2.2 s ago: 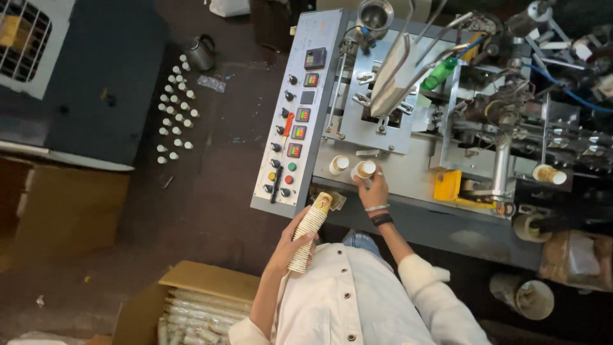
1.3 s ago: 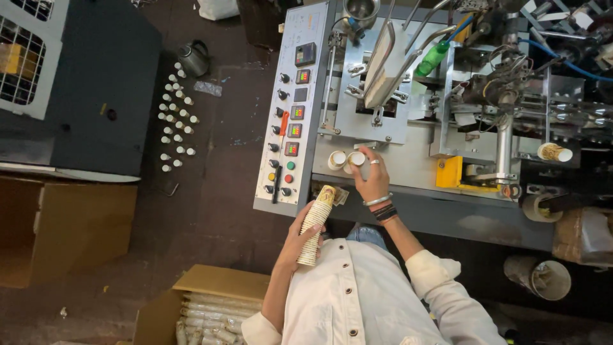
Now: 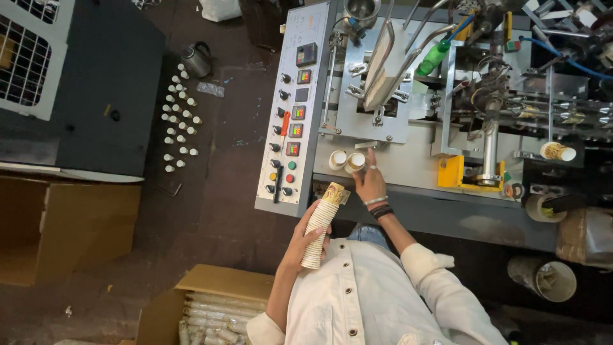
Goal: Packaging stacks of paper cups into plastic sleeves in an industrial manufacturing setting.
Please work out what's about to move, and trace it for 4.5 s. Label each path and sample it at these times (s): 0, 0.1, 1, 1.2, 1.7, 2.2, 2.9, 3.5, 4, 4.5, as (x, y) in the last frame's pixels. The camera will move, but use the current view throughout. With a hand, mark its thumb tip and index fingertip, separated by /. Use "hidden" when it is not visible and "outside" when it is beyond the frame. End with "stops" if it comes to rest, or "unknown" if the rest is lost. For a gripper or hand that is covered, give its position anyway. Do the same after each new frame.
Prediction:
long stack of printed paper cups: (321, 226) (320, 227) (336, 215) (325, 213) (328, 214) (335, 213) (359, 231) (593, 179) (570, 147) (570, 147)
short stack of paper cups: hidden hidden (380, 189) (378, 173) (378, 161) stops
left hand: (323, 231)/(319, 201) (322, 232)/(318, 202) (332, 213)/(333, 214) (319, 212)/(323, 209) (321, 213)/(327, 209) (329, 210)/(339, 207) (346, 212)/(365, 228) (375, 218)/(378, 213) (401, 224)/(399, 220) (414, 216)/(412, 214)
right hand: (349, 173)/(370, 149) (352, 180)/(376, 157) (363, 202)/(369, 189) (368, 178)/(383, 169) (370, 183)/(393, 165) (383, 172)/(404, 156) (358, 236)/(356, 214) (577, 174)/(606, 173) (538, 178)/(550, 175) (566, 222)/(586, 222)

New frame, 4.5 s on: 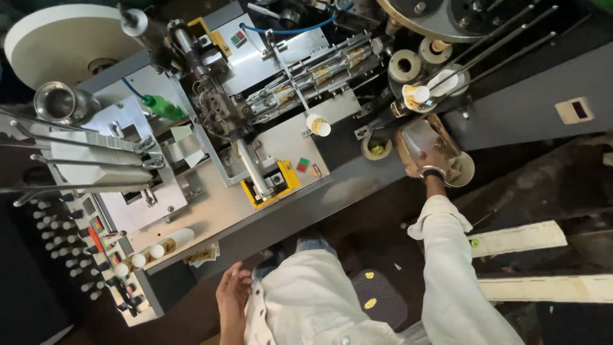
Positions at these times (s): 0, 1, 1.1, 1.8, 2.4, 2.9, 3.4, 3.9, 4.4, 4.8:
bunch of clear plastic sleeves: (421, 140) (441, 139) (450, 138) (301, 223) (228, 296) (205, 320) (224, 331) (201, 311) (195, 322) (224, 324)
clear plastic sleeve: hidden hidden hidden hidden hidden hidden hidden (229, 312) (187, 340) outside
left hand: (234, 272)/(240, 264) (267, 246)/(267, 240) (267, 246)/(268, 240) (294, 254)/(282, 234) (202, 314)/(204, 307) (196, 310)/(203, 300) (229, 335)/(240, 330) (216, 311)/(226, 307) (206, 330)/(211, 328) (227, 337)/(231, 333)
right hand: (421, 152)/(438, 141) (455, 137)/(457, 141) (467, 136)/(468, 137) (316, 218)/(309, 224) (265, 290)/(269, 287) outside/(248, 342) (219, 315)/(220, 311) (240, 288)/(237, 293) (219, 305)/(224, 314) (230, 332)/(234, 328)

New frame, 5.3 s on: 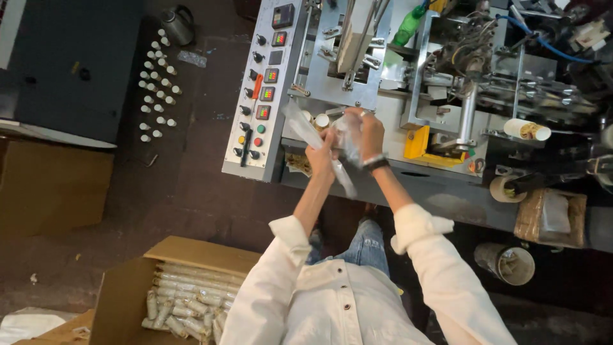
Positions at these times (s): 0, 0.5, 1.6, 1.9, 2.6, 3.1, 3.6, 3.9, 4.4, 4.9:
short stack of paper cups: (342, 128) (314, 219) hidden hidden hidden hidden hidden hidden hidden hidden
bunch of clear plastic sleeves: (316, 144) (316, 199) (274, 243) (315, 217) (317, 215) (315, 210) (316, 202) (312, 203) (338, 228) (288, 140)
clear plastic sleeve: (349, 139) (313, 221) hidden hidden hidden hidden hidden hidden hidden hidden
clear plastic sleeve: hidden hidden hidden hidden hidden (325, 228) (327, 224) (328, 237) (324, 259) (314, 144)
left hand: (334, 135)/(334, 134) (328, 198)/(336, 196) (269, 261)/(266, 243) (327, 240)/(317, 215) (323, 236)/(319, 221) (319, 230)/(319, 227) (326, 220)/(329, 217) (321, 220)/(324, 221) (327, 242)/(329, 241) (309, 133)/(308, 133)
right hand: (350, 120)/(350, 114) (337, 194)/(327, 196) (315, 232)/(312, 229) (324, 221)/(323, 225) (333, 216)/(340, 226) (336, 208)/(339, 215) (330, 215)/(324, 209) (342, 207)/(338, 208) (333, 240)/(331, 236) (320, 113)/(319, 110)

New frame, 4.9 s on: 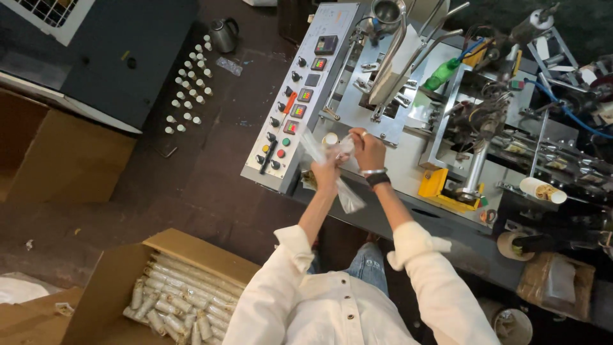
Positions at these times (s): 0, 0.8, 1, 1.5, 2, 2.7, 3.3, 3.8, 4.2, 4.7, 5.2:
long stack of printed paper cups: (544, 191) (544, 191) (544, 191) (544, 191) (544, 191) (544, 191) (544, 191) (544, 191) (544, 191) (544, 191) (555, 180)
short stack of paper cups: (345, 148) (290, 262) (304, 274) (307, 262) hidden hidden hidden hidden hidden hidden hidden
stack of printed paper cups: hidden hidden hidden hidden hidden outside outside outside (587, 224) outside (597, 189)
bunch of clear plastic sleeves: (318, 155) (325, 223) (315, 220) (304, 220) (236, 296) (346, 243) (416, 232) (484, 206) (539, 188) (550, 220) (499, 217)
clear plastic sleeve: (343, 163) (292, 261) (305, 272) (308, 262) hidden hidden hidden hidden hidden hidden hidden
left hand: (339, 153)/(338, 153) (329, 242)/(331, 242) (322, 236)/(323, 238) (311, 229)/(315, 231) (235, 295)/(231, 289) (340, 252)/(339, 243) (413, 239)/(407, 237) (495, 218)/(479, 219) (566, 206)/(547, 197) (560, 230)/(551, 243) (513, 233)/(505, 235)
right hand: (356, 135)/(354, 133) (328, 246)/(318, 245) (322, 239)/(319, 248) (318, 233)/(322, 219) (340, 256)/(340, 247) (463, 276)/(468, 273) outside unknown

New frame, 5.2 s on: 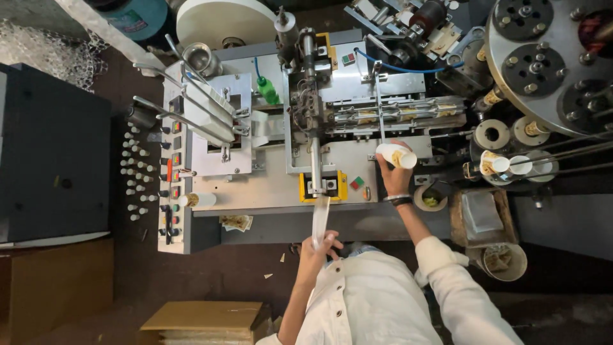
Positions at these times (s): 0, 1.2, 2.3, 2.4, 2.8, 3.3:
long stack of printed paper cups: (385, 152) (250, 283) (176, 280) (177, 278) (185, 273) (192, 268)
stack of printed paper cups: (399, 156) (258, 235) (193, 213) (186, 215) (172, 218) (172, 218)
bunch of clear plastic sleeves: (320, 223) (225, 261) (159, 287) (159, 287) (168, 273) (179, 266)
left hand: (331, 236)/(336, 235) (230, 281)/(251, 256) (163, 285)/(175, 272) (164, 283)/(177, 270) (173, 276)/(187, 264) (183, 270)/(197, 258)
right hand: (377, 154)/(394, 143) (252, 250)/(257, 236) (194, 222)/(198, 201) (188, 222)/(190, 201) (179, 221)/(181, 203) (176, 218)/(179, 202)

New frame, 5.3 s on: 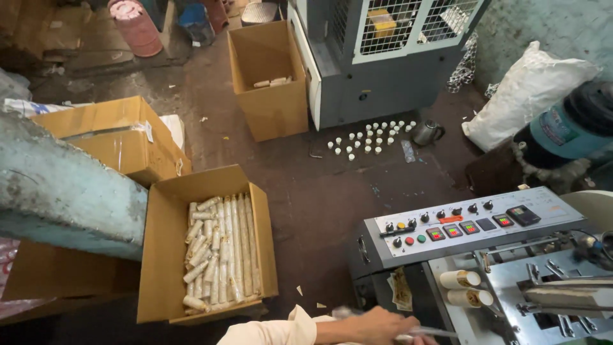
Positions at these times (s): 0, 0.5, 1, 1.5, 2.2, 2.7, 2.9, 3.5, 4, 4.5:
stack of printed paper cups: (469, 298) (469, 298) (469, 298) (469, 298) (469, 298) (469, 298) (478, 296) (361, 319) (367, 334) hidden
bunch of clear plastic sleeves: (407, 328) (412, 302) (415, 314) (403, 299) (421, 329) (443, 271) (448, 268) (413, 309) (408, 311) (291, 287)
clear plastic sleeve: hidden hidden (419, 344) (395, 344) outside (433, 327) (453, 318) (360, 319) (364, 333) hidden
left hand: (397, 342)/(412, 323) (409, 328)/(405, 328) (396, 331)/(401, 339) (405, 329)/(407, 328) outside (452, 294)/(453, 297) (464, 287)/(464, 285) (409, 329)/(400, 329) (401, 331)/(399, 333) (285, 292)/(286, 283)

